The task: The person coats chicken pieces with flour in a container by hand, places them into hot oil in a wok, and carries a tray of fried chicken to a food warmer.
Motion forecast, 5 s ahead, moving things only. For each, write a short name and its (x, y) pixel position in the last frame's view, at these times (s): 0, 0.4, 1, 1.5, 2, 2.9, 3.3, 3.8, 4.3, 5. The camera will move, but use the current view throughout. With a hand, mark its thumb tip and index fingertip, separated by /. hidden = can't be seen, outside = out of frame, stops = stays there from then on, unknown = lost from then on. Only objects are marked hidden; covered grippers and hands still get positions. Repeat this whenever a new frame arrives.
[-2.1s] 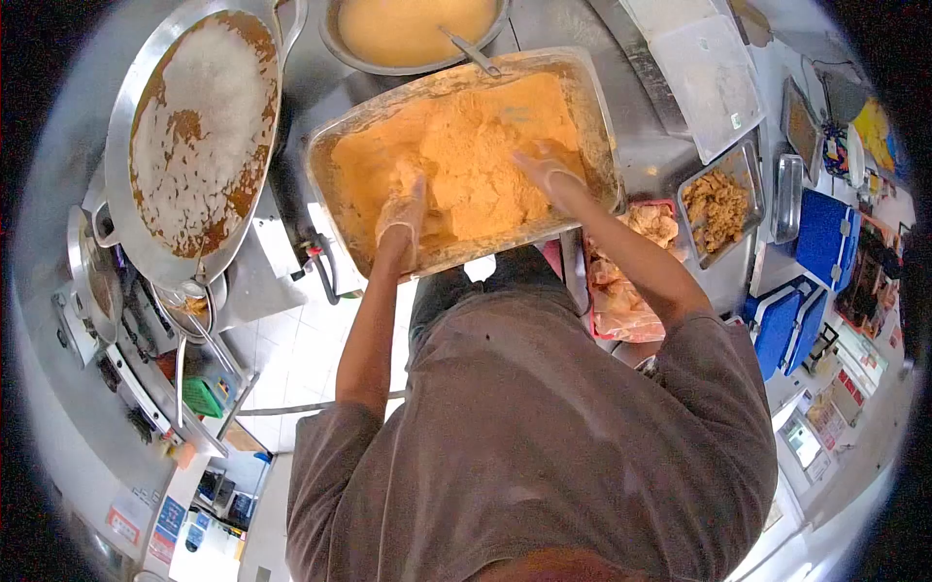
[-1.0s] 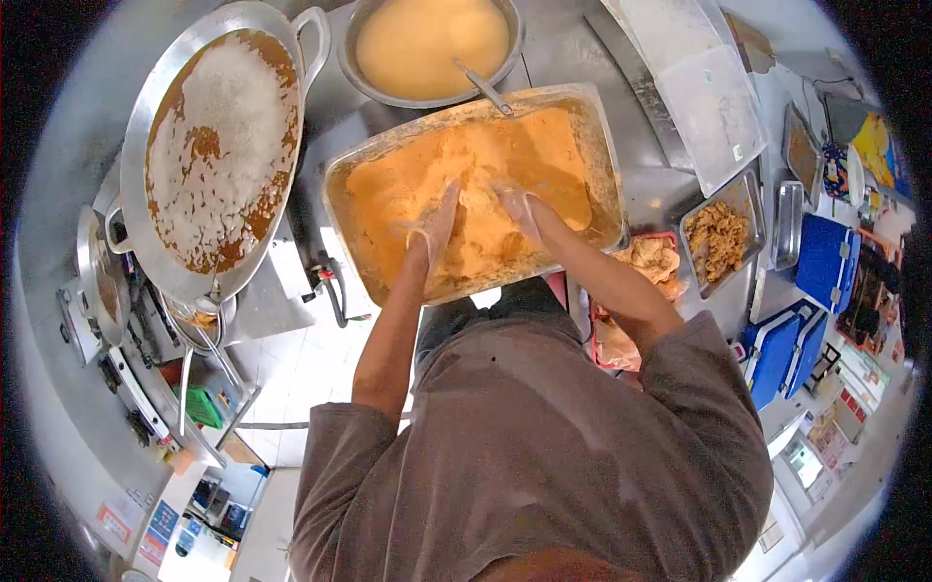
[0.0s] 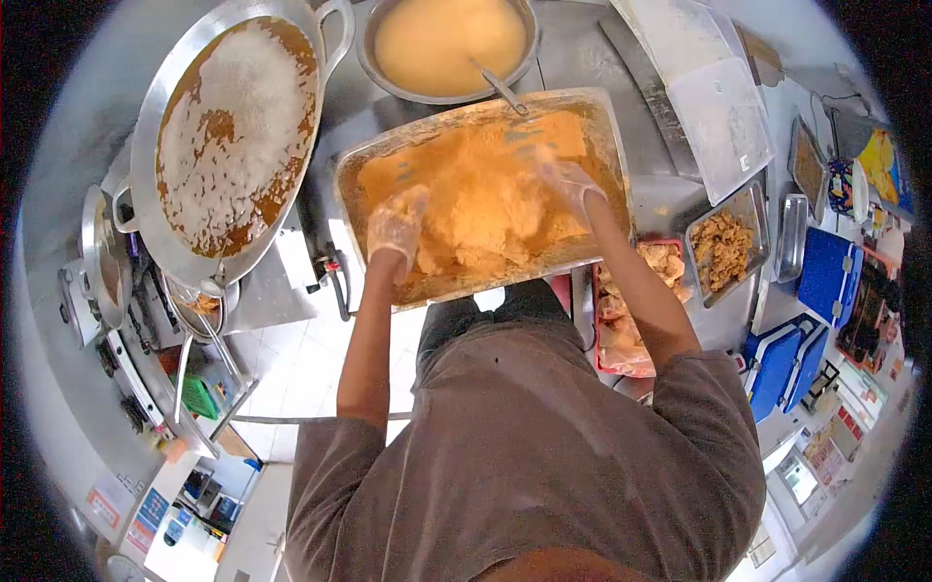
left hand: (431, 197)/(408, 195) (463, 214)/(451, 196) (424, 206)/(406, 208) (432, 182)/(448, 174) (463, 164)/(448, 145) (466, 239)/(453, 226) (425, 208)/(428, 199) (469, 214)/(460, 200) (410, 160)/(384, 166) (418, 174)/(399, 168)
right hand: (537, 173)/(538, 176) (524, 189)/(503, 186) (553, 191)/(547, 166) (516, 165)/(512, 167) (459, 142)/(478, 137) (492, 207)/(485, 205) (506, 191)/(495, 181) (499, 195)/(480, 194) (521, 148)/(538, 124) (552, 147)/(557, 141)

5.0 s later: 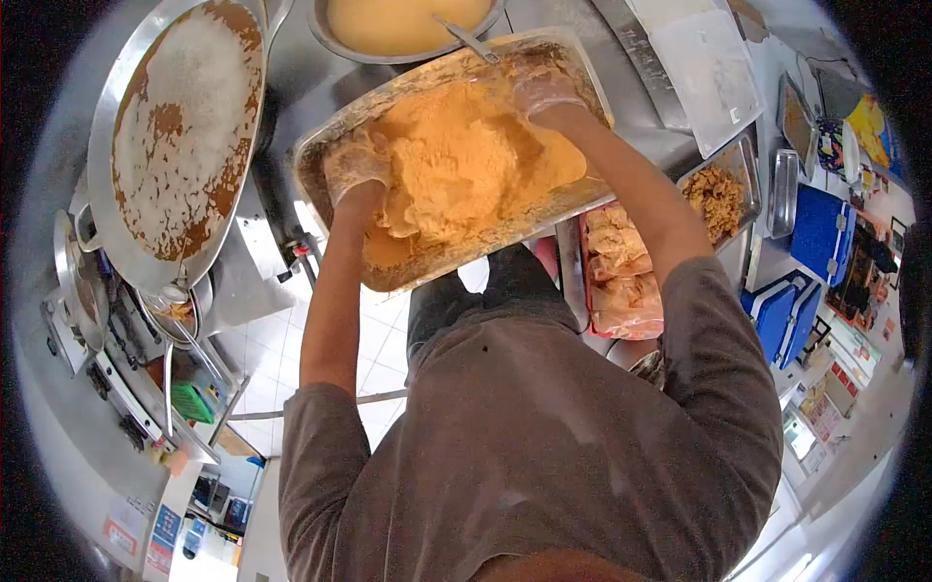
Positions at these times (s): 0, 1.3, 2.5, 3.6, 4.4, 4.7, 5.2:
heap of flour-coated chicken pieces: (451, 167) (420, 177) (446, 171) (472, 176) (480, 204) stops
left hand: (382, 141)/(361, 137) (381, 184)/(425, 161) (422, 145)/(410, 142) (516, 180)/(508, 161) (532, 204)/(533, 181) (513, 203)/(511, 183) (449, 102)/(426, 83)
right hand: (528, 101)/(533, 94) (508, 121)/(481, 124) (455, 133)/(459, 137) (523, 108)/(518, 104) (557, 92)/(499, 95) (527, 105)/(513, 108) (490, 189)/(494, 159)

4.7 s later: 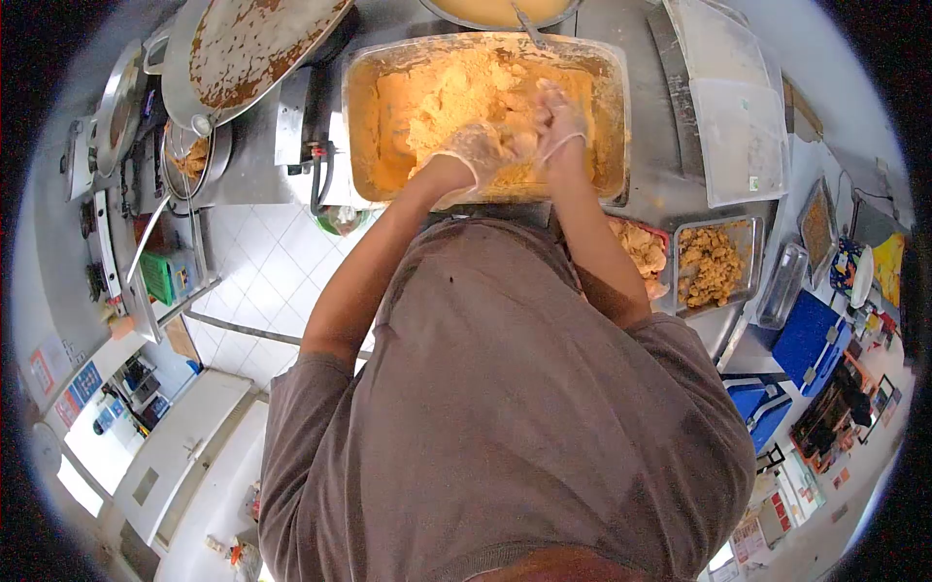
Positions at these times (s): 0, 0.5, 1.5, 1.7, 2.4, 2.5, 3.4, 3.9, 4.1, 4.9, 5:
rectangular container of orange flour: (486, 118) (486, 118) (486, 118) (486, 118) (486, 118) (486, 118) (478, 120) (463, 161) (435, 205) (222, 369) (216, 368)
heap of flour-coated chicken pieces: (463, 111) (463, 111) (463, 111) (463, 111) (463, 111) (463, 111) (450, 118) (430, 171) (396, 220) (214, 388) (208, 384)
left hand: (511, 154)/(516, 140) (488, 53)/(478, 38) (419, 22)/(462, 35) (436, 36)/(416, 20) (419, 126)/(406, 121) (416, 113)/(403, 114) (346, 155)/(341, 154) (356, 196)/(352, 182) (337, 246)/(336, 232) (228, 426)/(229, 420) (222, 433)/(224, 424)
right hand: (555, 88)/(544, 90) (493, 126)/(505, 105) (481, 119)/(478, 98) (468, 136)/(465, 119) (559, 122)/(559, 124) (548, 108)/(541, 117) (626, 110)/(627, 119) (620, 138)/(608, 137) (596, 165)/(585, 166) (207, 307)/(213, 304) (201, 300)/(206, 298)

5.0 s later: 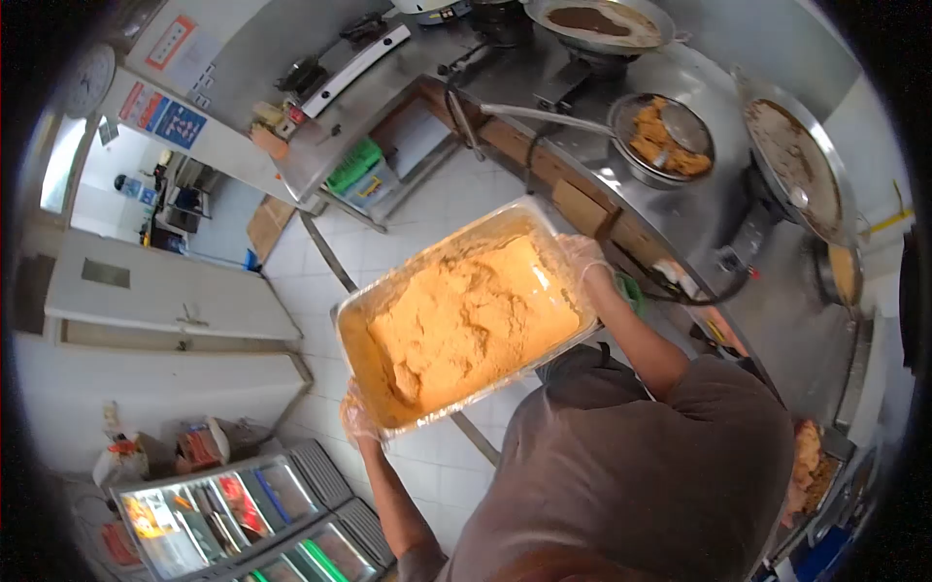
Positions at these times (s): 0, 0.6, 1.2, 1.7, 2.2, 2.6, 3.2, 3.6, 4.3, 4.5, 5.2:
rectangular container of orange flour: (465, 317) (389, 166) (439, 103) (453, 121) (449, 113) (451, 119) (446, 122) (453, 127) (456, 122) stops
wire mesh skimmer: (676, 137) (676, 137) (676, 137) (676, 137) (676, 137) (680, 138) (716, 171) (691, 61) (616, 33) (591, 32) (592, 22)
heap of flour-coated chicken pieces: (449, 323) (368, 142) (412, 75) (436, 99) (427, 94) (437, 104) (442, 109) (442, 108) (437, 99) stops
left hand: (360, 390)/(366, 380) (313, 220)/(306, 206) (374, 119)/(371, 118) (378, 132)/(372, 123) (383, 137)/(377, 121) (380, 141)/(378, 122) (380, 137)/(377, 119) (374, 143)/(371, 125) (381, 142)/(372, 127) (380, 145)/(371, 136) (378, 143)/(370, 128)
right hand: (561, 244)/(555, 247) (466, 130)/(472, 135) (519, 89)/(525, 96) (528, 67)/(535, 72) (465, 61)/(476, 59) (617, 148)/(634, 151) (659, 194)/(676, 195) (643, 51)/(655, 45) (592, 16)/(595, 22) (579, 14)/(581, 19) (585, 10)/(588, 14)

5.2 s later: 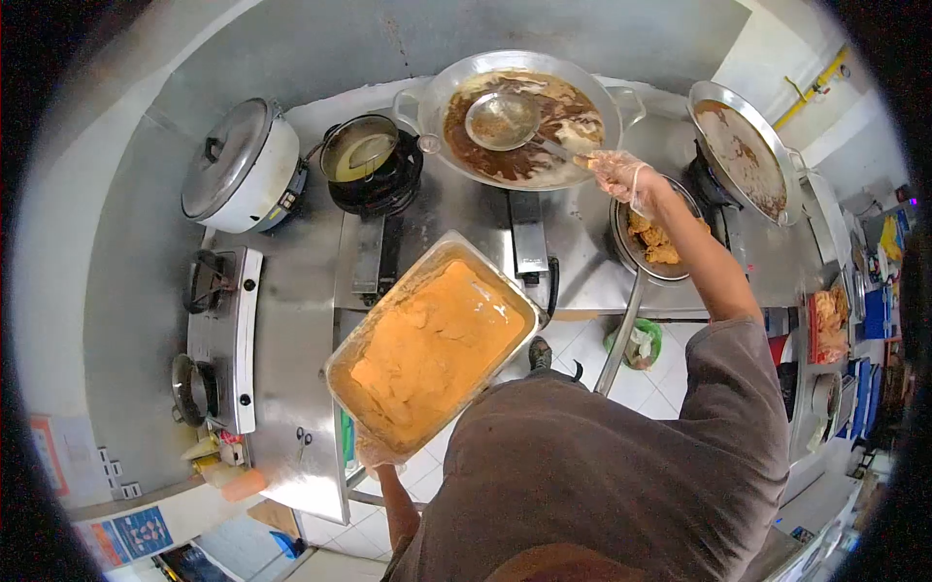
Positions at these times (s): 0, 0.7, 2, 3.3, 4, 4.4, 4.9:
wire mesh skimmer: (521, 131) (574, 144) (621, 154) (671, 215) stops
right hand: (592, 161)/(582, 158) (615, 153)/(611, 153) (686, 253)/(680, 231) (677, 296)/(686, 274) (522, 283)/(525, 285) (523, 284)/(530, 288) (531, 282)/(541, 283)

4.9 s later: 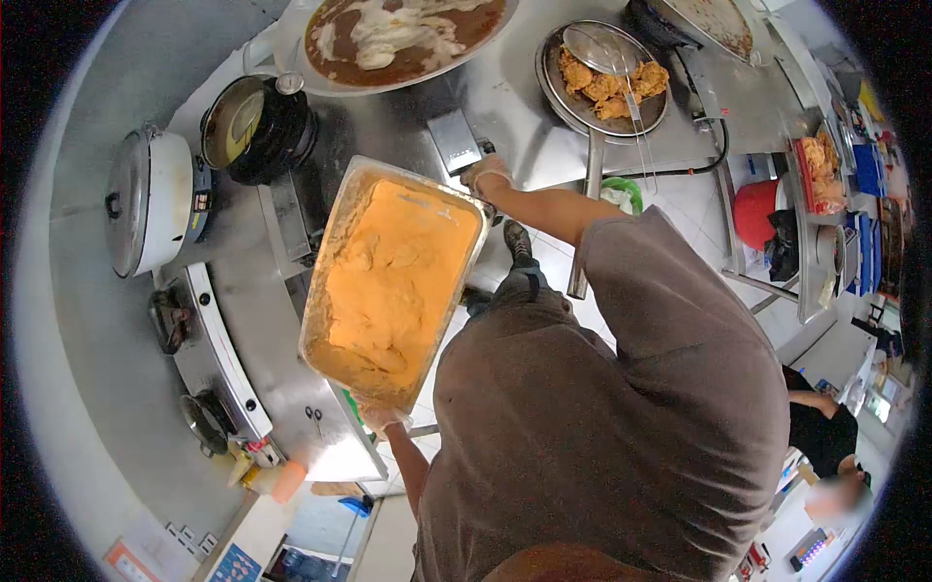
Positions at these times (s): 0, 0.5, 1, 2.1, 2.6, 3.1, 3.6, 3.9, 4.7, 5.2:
rectangular container of orange flour: (393, 282) (393, 278) (393, 277) (392, 285) (379, 306) (385, 296) (379, 295) (376, 294) (383, 293) (390, 291)
heap of flour-coated chicken pieces: (384, 297) (383, 292) (384, 296) (379, 310) (370, 324) (378, 318) (376, 320) (375, 320) (379, 317) (384, 314)
flour-coated chicken piece: hidden hidden hidden (394, 260) (401, 252) (365, 237) (393, 234) (411, 239) (399, 262) (421, 219)
left hand: (383, 386)/(350, 388) (381, 389)/(353, 388) (360, 388)/(365, 394) (373, 389)/(355, 389) (353, 389)/(366, 386) (367, 383)/(362, 380) stops
right hand: (468, 178)/(481, 176) (467, 176)/(466, 181) (477, 168)/(476, 170) (403, 267)/(394, 256) (406, 250)/(398, 242) (361, 247)/(358, 233) (388, 221)/(386, 216) (401, 228)/(400, 222) (407, 269)/(400, 261) (426, 215)/(422, 208)

